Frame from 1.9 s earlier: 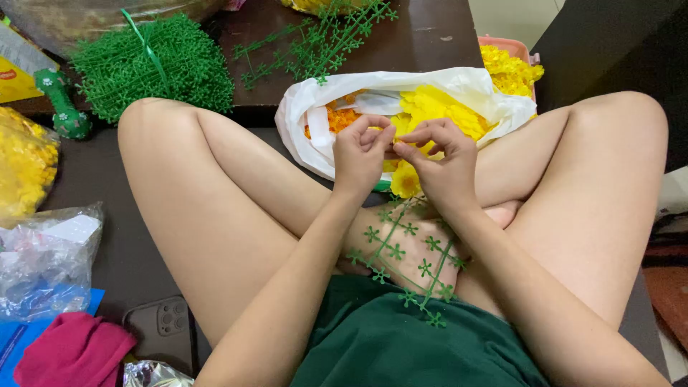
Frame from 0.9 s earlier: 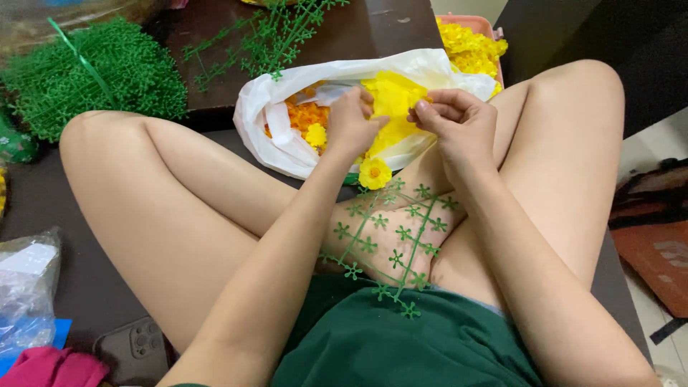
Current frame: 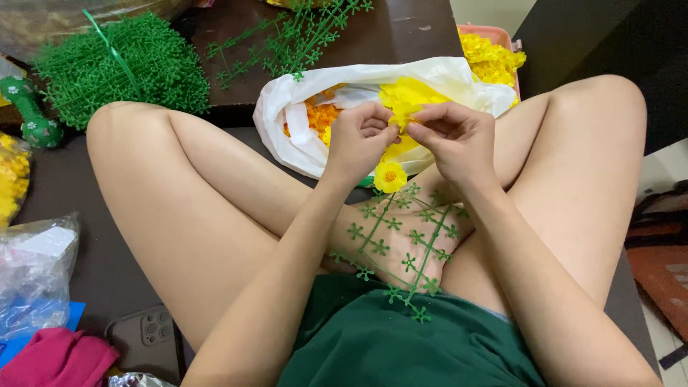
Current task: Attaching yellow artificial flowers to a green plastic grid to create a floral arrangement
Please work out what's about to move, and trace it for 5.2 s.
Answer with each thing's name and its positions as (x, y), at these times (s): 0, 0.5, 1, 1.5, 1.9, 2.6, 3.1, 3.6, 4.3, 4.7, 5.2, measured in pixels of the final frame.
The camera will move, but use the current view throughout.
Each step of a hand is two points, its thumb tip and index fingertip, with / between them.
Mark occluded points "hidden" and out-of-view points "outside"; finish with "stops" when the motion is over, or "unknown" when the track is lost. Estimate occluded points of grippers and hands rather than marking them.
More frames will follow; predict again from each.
green plastic grid: (401, 245) (401, 245) (401, 245) (401, 245) (401, 245) (401, 245) (401, 245) (404, 243) (393, 231) stops
yellow artificial flower: (404, 120) (410, 125) (452, 105) (426, 125) (417, 121) (416, 123) (414, 124) (445, 135) (391, 174) (392, 171) (399, 165)
left hand: (401, 128)/(397, 121) (405, 137)/(406, 132) (398, 124)/(386, 120) (391, 106)/(385, 102) (395, 118)/(395, 111) (395, 114)/(397, 111) (402, 119)/(403, 116) (415, 185)/(402, 184) (382, 160)/(385, 152) (386, 158)/(391, 151) (383, 165)/(393, 153)
right hand: (410, 126)/(419, 114) (412, 127)/(428, 117) (454, 101)/(464, 92) (408, 126)/(417, 112) (410, 128)/(420, 114) (410, 127)/(423, 114) (397, 132)/(406, 113) (438, 134)/(445, 126) (397, 172)/(398, 161) (392, 175)/(402, 166) (401, 166)/(409, 160)

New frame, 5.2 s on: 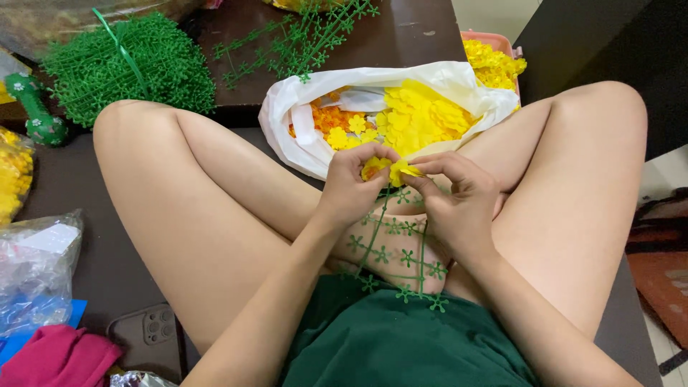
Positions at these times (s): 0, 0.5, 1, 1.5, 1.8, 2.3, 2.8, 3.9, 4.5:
green plastic grid: (396, 236) (396, 236) (394, 250) (406, 256) stops
yellow artificial flower: (402, 172) (408, 174) (413, 188) stops
left hand: (387, 171)/(397, 160) (401, 167)/(408, 158) (405, 179)/(411, 172) (396, 162)/(399, 177) (364, 158)/(370, 154) (337, 135)/(332, 131) (346, 117)/(346, 115) (377, 128)/(379, 124) (379, 130)/(384, 128)
right hand: (405, 174)/(413, 167) (408, 172)/(419, 175) (415, 186)/(423, 180) (378, 151)/(376, 142) (374, 156)/(373, 158) (375, 122)/(373, 118) (386, 127)/(387, 112) (385, 135)/(395, 131) (389, 135)/(402, 126)

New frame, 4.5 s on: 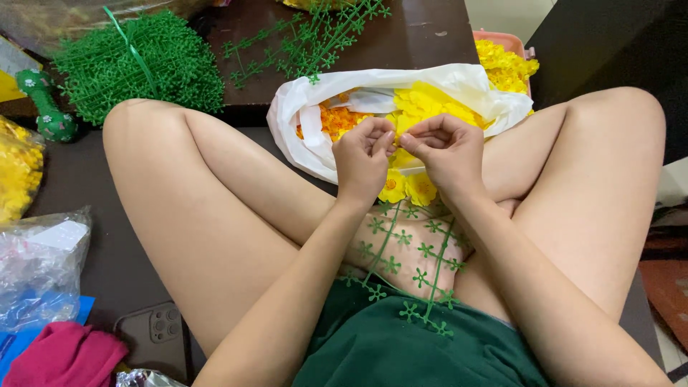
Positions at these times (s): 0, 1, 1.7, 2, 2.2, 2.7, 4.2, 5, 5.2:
yellow artificial flower: (397, 135) (462, 131) (457, 139) (439, 138) (439, 132) (441, 133) (474, 123) (451, 140) (449, 128)
left hand: (389, 131)/(394, 129) (426, 124)/(424, 121) (422, 115)/(416, 109) (430, 128)/(429, 122) (432, 135)/(435, 121) (433, 146)/(435, 129) (425, 111)/(414, 99) (429, 116)/(419, 107) (430, 117)/(423, 111)
right hand: (399, 136)/(412, 127) (457, 137)/(469, 125) (442, 141)/(454, 130) (437, 141)/(449, 132) (438, 140)/(452, 132) (439, 143)/(457, 136) (465, 129)/(480, 110) (442, 144)/(453, 127) (453, 135)/(459, 122)

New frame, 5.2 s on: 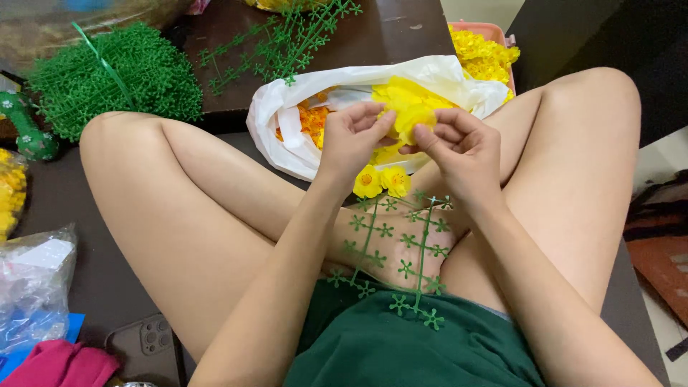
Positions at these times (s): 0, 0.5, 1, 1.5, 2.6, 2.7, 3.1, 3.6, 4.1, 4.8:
yellow artificial flower: (414, 123) (414, 121) (425, 117) (423, 122) (407, 130) (407, 130) (408, 133) (406, 139) (407, 141) (412, 133)
left hand: (394, 113)/(390, 107) (394, 113)/(395, 106) (386, 121)/(401, 105) (414, 113)/(410, 111) (397, 110)/(397, 112) (399, 111)/(400, 112) (404, 118)/(410, 117) (399, 127)/(407, 126) (398, 134)/(403, 130) (386, 128)/(388, 121)
right hand: (417, 129)/(423, 115) (422, 125)/(428, 116) (437, 117)/(433, 108) (437, 125)/(415, 125) (412, 127)/(418, 123) (412, 129)/(418, 124) (410, 132)/(416, 131) (411, 138)/(412, 141) (412, 139)/(413, 146) (398, 148)/(412, 114)

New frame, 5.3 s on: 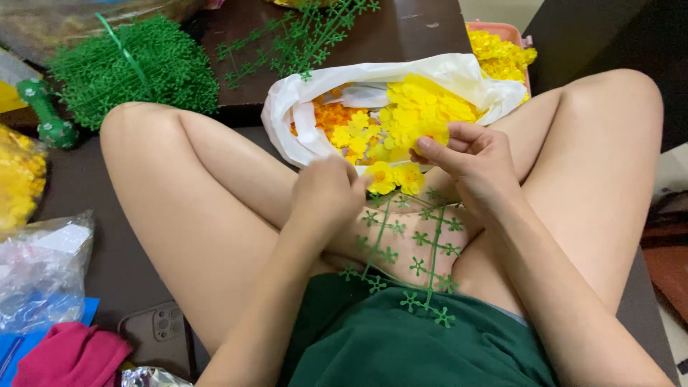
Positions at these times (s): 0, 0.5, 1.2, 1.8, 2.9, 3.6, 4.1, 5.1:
green plastic grid: (406, 245) (407, 212) (421, 209) (424, 218) (409, 250) stops
yellow artificial flower: (410, 178) (412, 134) (421, 130) hidden (370, 194) stops
yellow artificial flower: (427, 137) (388, 171) (388, 173) (396, 176) (360, 221) stops
left hand: (367, 179)/(357, 190) (375, 159)/(372, 152) (377, 169)/(387, 155) (388, 172)/(392, 164) (338, 118)/(341, 118) (344, 118)/(337, 112) (356, 117)/(353, 114) (368, 112)/(369, 108)
right hand: (420, 142)/(424, 133) (389, 182)/(398, 162) (390, 174)/(393, 172) (397, 172)/(404, 163) (366, 149)/(371, 144) (372, 130)/(365, 119) (373, 126)/(368, 116) (371, 122)/(380, 111)

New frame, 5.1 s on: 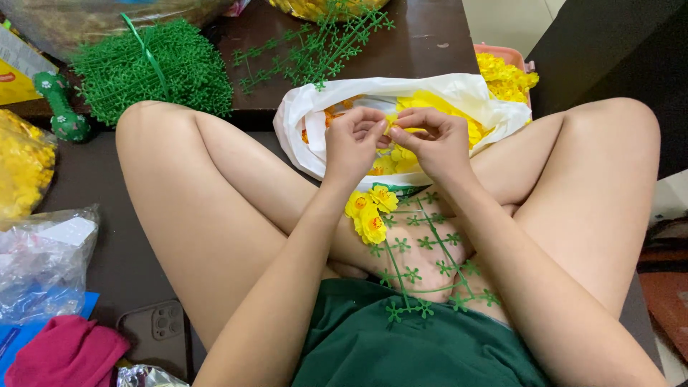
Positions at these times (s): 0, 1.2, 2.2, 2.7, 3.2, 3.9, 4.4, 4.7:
small yellow flower piece: (390, 127) (395, 121) (407, 112) (387, 124) (390, 129) (394, 124) (437, 117) (424, 123)
left hand: (386, 122)/(386, 118) (387, 124)/(384, 112) (381, 114)/(377, 108) (383, 118)/(384, 114) (386, 121)/(389, 116) (388, 126)/(390, 119) (377, 154)/(378, 150) (389, 160)/(387, 158)
right hand: (388, 131)/(397, 121) (404, 127)/(406, 125) (415, 118)/(414, 113) (381, 136)/(390, 124) (393, 130)/(394, 130) (390, 131)/(398, 127) (436, 113)/(451, 107) (418, 122)/(429, 113)

